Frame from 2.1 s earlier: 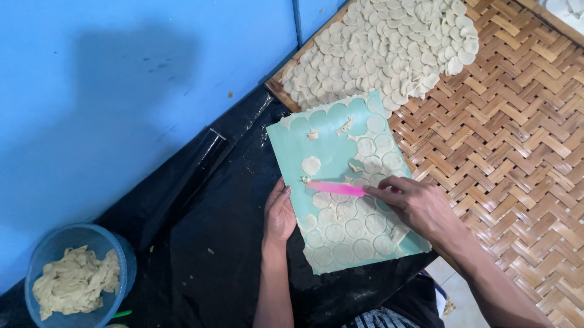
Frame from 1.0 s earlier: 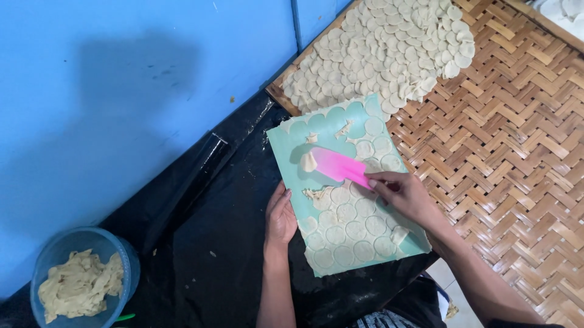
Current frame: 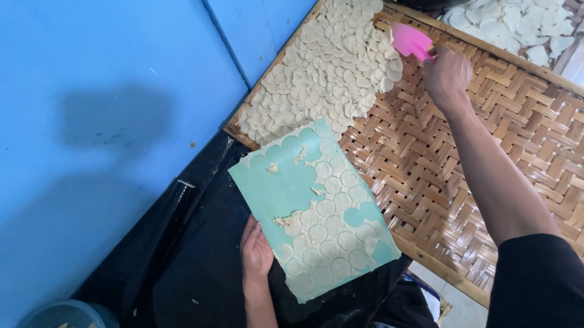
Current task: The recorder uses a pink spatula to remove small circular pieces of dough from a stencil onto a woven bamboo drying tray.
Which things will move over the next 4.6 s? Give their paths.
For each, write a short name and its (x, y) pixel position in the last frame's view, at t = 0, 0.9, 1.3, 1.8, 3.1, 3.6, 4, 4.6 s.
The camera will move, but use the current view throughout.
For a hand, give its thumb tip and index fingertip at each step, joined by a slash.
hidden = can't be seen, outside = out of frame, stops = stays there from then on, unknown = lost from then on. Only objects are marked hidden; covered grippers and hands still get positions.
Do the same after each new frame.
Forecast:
pink spatula: (413, 43) (370, 151) (367, 152) (359, 153) (345, 152) (366, 130) (413, 42) (400, 40)
round dough piece: (328, 148) (328, 148) (328, 148) (328, 148) (314, 141) (345, 108) (398, 19) (379, 26)
right hand: (425, 60)/(431, 55) (392, 175)/(395, 165) (389, 173)/(392, 165) (384, 171)/(384, 161) (374, 175)/(370, 174) (390, 155)/(380, 151) (425, 69)/(421, 69) (412, 55)/(410, 60)

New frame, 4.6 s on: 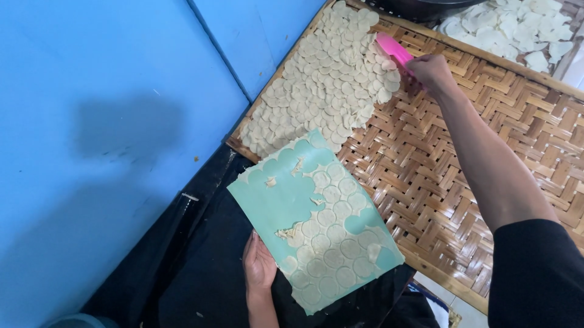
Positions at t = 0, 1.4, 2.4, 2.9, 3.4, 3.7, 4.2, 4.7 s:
pink spatula: (396, 52) (350, 175) (298, 206) (299, 205) (334, 153) (403, 63) (399, 31) (405, 30)
round dough piece: (321, 179) (321, 179) (265, 215) (265, 209) (301, 146) (377, 46) (377, 22) hidden
left hand: (252, 232)/(264, 219) (254, 229)/(265, 216) (261, 227)/(266, 212) (269, 224)/(268, 210) (270, 225)/(270, 212) (271, 226)/(271, 213) (274, 223)/(273, 211) (271, 228)/(270, 214)
right hand: (408, 65)/(406, 70) (381, 190)/(381, 181) (327, 217)/(325, 214) (326, 218)/(324, 212) (360, 177)/(358, 173) (415, 87)/(420, 84) (409, 47)/(413, 47) (423, 59)/(424, 46)

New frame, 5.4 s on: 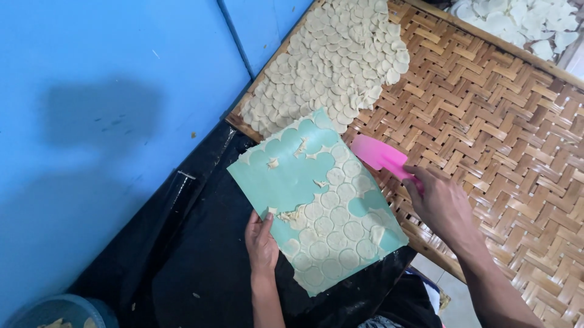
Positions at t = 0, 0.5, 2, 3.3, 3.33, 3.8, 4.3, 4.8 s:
pink spatula: (382, 157) (378, 161) (315, 167) (302, 206) (302, 206) (312, 197) (321, 178) (327, 161)
round dough piece: (335, 176) (335, 176) (335, 176) (335, 176) (335, 176) (335, 176) (335, 176) (298, 154)
left hand: (270, 214)/(269, 199) (270, 214)/(269, 200) (271, 212)/(270, 198) (280, 213)/(272, 199) (280, 213)/(272, 199) (272, 212)/(269, 195) (259, 211)/(266, 192) (256, 211)/(264, 195)
right hand: (407, 181)/(408, 169) (401, 183)/(404, 174) (348, 188)/(339, 174) (339, 219)/(329, 207) (339, 219)/(328, 207) (345, 213)/(337, 200) (349, 194)/(348, 183) (354, 186)/(351, 177)

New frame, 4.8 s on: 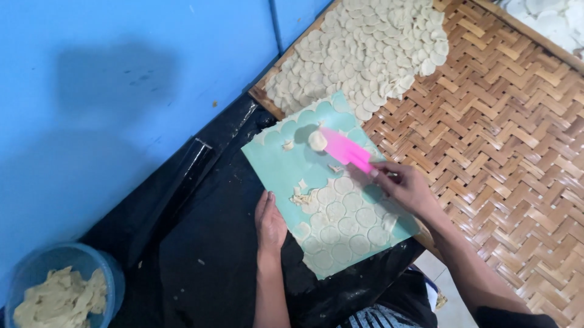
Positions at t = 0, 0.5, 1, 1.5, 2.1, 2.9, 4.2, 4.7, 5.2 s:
pink spatula: (347, 150) (461, 12) outside (449, 25) (398, 142) (376, 133) outside (479, 0) (406, 128)
round dough piece: (318, 140) outside outside hidden hidden hidden hidden hidden hidden
left hand: (270, 193)/(278, 178) (267, 193)/(277, 179) (268, 191)/(278, 178) (268, 189)/(279, 177) (266, 172)/(277, 162) (269, 174)/(279, 163) (267, 174)/(277, 163) (265, 176)/(276, 165) (260, 177)/(270, 166)
right hand: (373, 178)/(369, 170) (466, 39)/(472, 34) (460, 20)/(470, 5) (467, 63)/(467, 52) (419, 176)/(420, 160) (392, 162)/(393, 150) (470, 26)/(478, 22) (484, 31)/(497, 18) (437, 151)/(440, 147)

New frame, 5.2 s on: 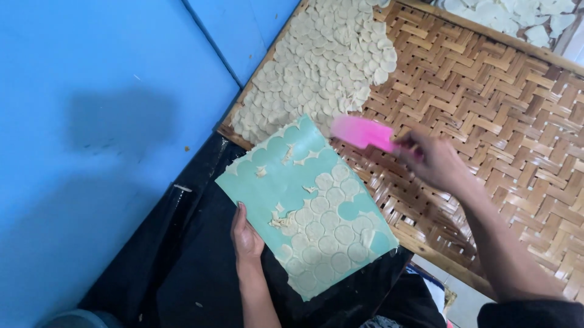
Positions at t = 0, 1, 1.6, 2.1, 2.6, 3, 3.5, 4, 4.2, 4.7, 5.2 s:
pink spatula: (365, 134) (372, 177) (368, 160) (406, 33) (395, 18) (389, 43) (368, 176) (365, 176) (367, 166) (378, 173) (355, 182)
round dough piece: (340, 172) (340, 172) (338, 152) (384, 18) (373, 14) hidden hidden hidden hidden hidden hidden
right hand: (397, 151)/(400, 146) (403, 198)/(408, 193) (397, 189)/(397, 185) (417, 57)/(423, 56) (410, 42)/(415, 30) (413, 71)/(415, 64) (400, 194)/(403, 186) (396, 194)/(404, 191) (398, 189)/(403, 182) (409, 196)/(417, 193) (381, 201)/(385, 193)

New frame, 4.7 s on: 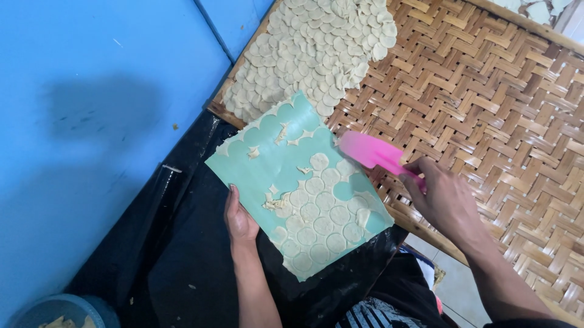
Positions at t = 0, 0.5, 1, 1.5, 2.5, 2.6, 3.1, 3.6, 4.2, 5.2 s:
pink spatula: (374, 153) (350, 162) (350, 150) (302, 157) (282, 175) (277, 182) (285, 175) (287, 174) (290, 168) outside
round dough piece: (319, 161) (319, 161) (322, 140) (269, 155) (245, 178) (241, 186) (249, 179) (251, 178) (255, 168) outside
left hand: (231, 186)/(242, 171) (230, 186)/(242, 171) (231, 186)/(242, 171) (236, 188)/(247, 174) (252, 192)/(249, 178) (247, 192)/(248, 177) (257, 187)/(252, 175) stops
right hand: (405, 176)/(413, 174) (376, 181)/(381, 174) (378, 171)/(377, 172) (333, 176)/(332, 175) (310, 193)/(312, 188) (309, 198)/(310, 195) (310, 192)/(315, 183) (311, 192)/(317, 183) (318, 189)/(319, 187) (417, 19)/(426, 15)

